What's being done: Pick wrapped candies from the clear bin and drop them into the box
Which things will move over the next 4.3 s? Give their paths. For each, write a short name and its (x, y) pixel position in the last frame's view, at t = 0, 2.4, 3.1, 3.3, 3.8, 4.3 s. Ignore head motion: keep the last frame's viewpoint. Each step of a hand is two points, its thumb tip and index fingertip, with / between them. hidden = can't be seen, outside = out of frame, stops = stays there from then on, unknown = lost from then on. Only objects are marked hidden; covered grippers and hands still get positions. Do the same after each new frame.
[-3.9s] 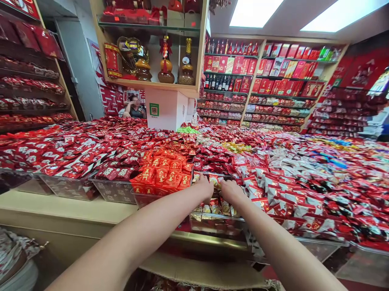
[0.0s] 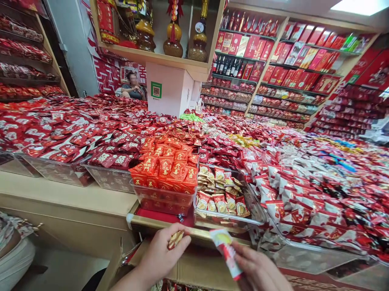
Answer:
red, white and gold wrapped candy: (176, 238) (214, 251) (214, 255) (217, 197) (202, 202) (203, 201)
left hand: (191, 238)/(191, 239) (212, 255)/(204, 244) (188, 245)/(191, 240) (177, 237)/(178, 236) (177, 244)/(180, 243) (178, 244)/(180, 242)

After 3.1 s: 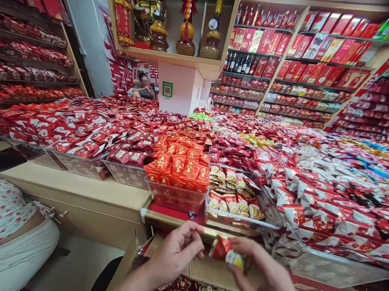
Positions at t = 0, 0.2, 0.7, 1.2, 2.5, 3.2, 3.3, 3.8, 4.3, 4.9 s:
red, white and gold wrapped candy: (228, 253) (230, 196) (213, 200) (215, 199) hidden hidden hidden hidden hidden hidden
left hand: (202, 240)/(204, 236) (189, 232)/(190, 231) (189, 239)/(192, 238) (190, 239)/(192, 237) (205, 232)/(210, 242) (186, 238)/(190, 239) stops
right hand: (235, 262)/(233, 248) (234, 201)/(242, 203) (213, 203)/(218, 198) (217, 207)/(213, 194) unknown

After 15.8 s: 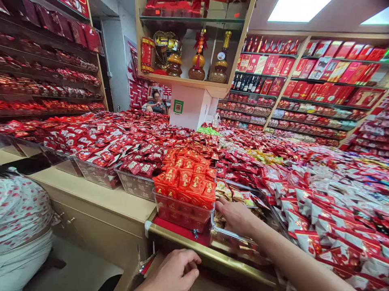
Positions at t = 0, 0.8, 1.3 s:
right hand: (222, 226)/(218, 211) (226, 225)/(222, 206) (241, 229)/(236, 212)

